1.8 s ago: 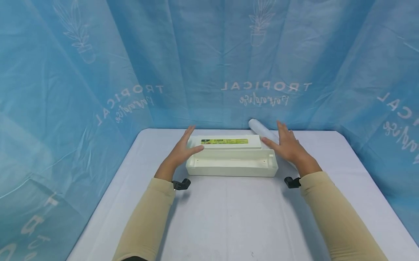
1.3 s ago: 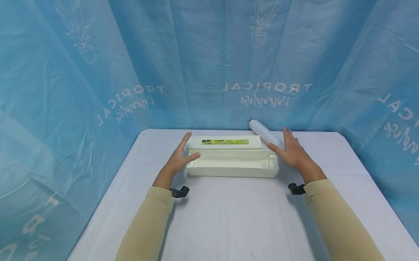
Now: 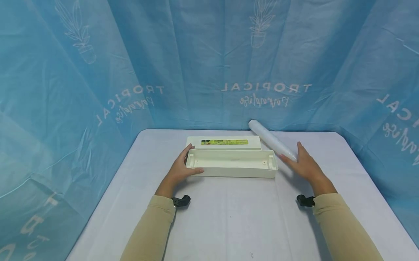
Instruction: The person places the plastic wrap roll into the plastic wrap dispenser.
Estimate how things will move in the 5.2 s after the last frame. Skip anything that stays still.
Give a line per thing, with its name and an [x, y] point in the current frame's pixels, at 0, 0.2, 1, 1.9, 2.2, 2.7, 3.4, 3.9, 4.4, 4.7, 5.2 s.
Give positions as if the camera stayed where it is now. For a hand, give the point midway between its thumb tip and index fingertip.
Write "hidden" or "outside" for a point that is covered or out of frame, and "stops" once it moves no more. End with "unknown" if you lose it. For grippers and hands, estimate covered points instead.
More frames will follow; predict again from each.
plastic wrap roll: [272, 141] [272, 141] [273, 142] [277, 138] [277, 135] [276, 132] [274, 131] [272, 132] [268, 132] [266, 133] [264, 136]
right hand: [285, 148] [286, 151] [286, 158] [291, 149] [291, 146] [290, 141] [288, 140] [286, 139] [282, 139] stops

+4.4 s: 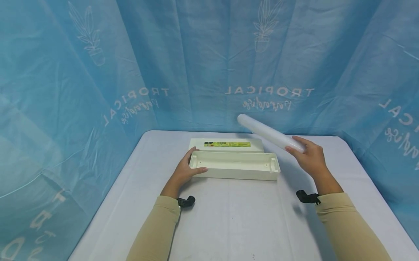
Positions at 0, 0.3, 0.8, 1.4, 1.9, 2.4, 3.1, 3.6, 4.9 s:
plastic wrap roll: [271, 133] [269, 134] [267, 136] [264, 139] [261, 141] [258, 142] [253, 144] [251, 145] [245, 150]
right hand: [285, 141] [284, 142] [283, 142] [280, 144] [278, 146] [276, 147] [272, 147] [270, 148] [265, 150]

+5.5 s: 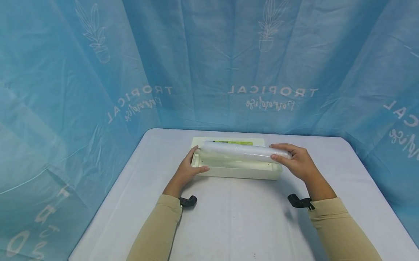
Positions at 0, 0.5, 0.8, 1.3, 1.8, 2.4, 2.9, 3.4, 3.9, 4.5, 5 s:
plastic wrap roll: [245, 151] [242, 154] [241, 156] [239, 157] [237, 158] stops
right hand: [266, 151] [264, 153] [262, 153] [259, 154] [257, 155] [256, 154] [256, 155] [256, 156] [255, 157] stops

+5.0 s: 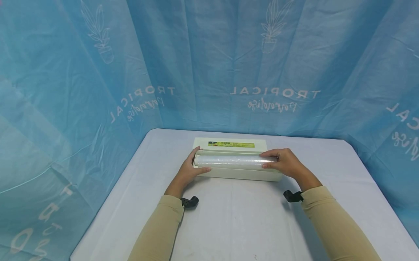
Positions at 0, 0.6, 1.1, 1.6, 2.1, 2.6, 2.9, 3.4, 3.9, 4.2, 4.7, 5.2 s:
right hand: [256, 161] [256, 162] [255, 163] [255, 164] [256, 160] [272, 148] [271, 152] [267, 159] stops

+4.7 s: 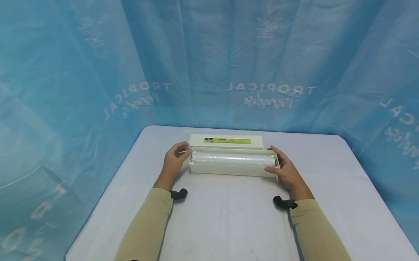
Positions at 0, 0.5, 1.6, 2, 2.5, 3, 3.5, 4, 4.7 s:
white dispenser lid with green label: [227, 141] [227, 141] [228, 139] [226, 137] [222, 135] [221, 130] [222, 130] [224, 132] [228, 132]
left hand: [185, 145] [179, 140] [200, 139] [198, 140] [193, 138] [190, 134] [191, 134] [193, 135] [195, 135]

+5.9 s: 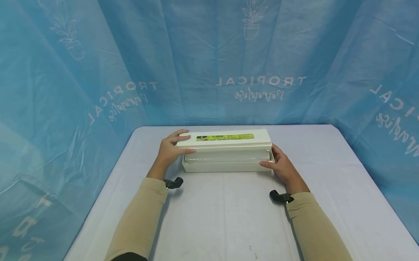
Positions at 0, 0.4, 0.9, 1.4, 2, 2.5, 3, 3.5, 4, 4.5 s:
white dispenser lid with green label: [225, 138] [226, 141] [227, 143] [229, 145] [230, 146] [229, 149] stops
left hand: [189, 142] [190, 146] [191, 148] [192, 149] [193, 150] [194, 156] stops

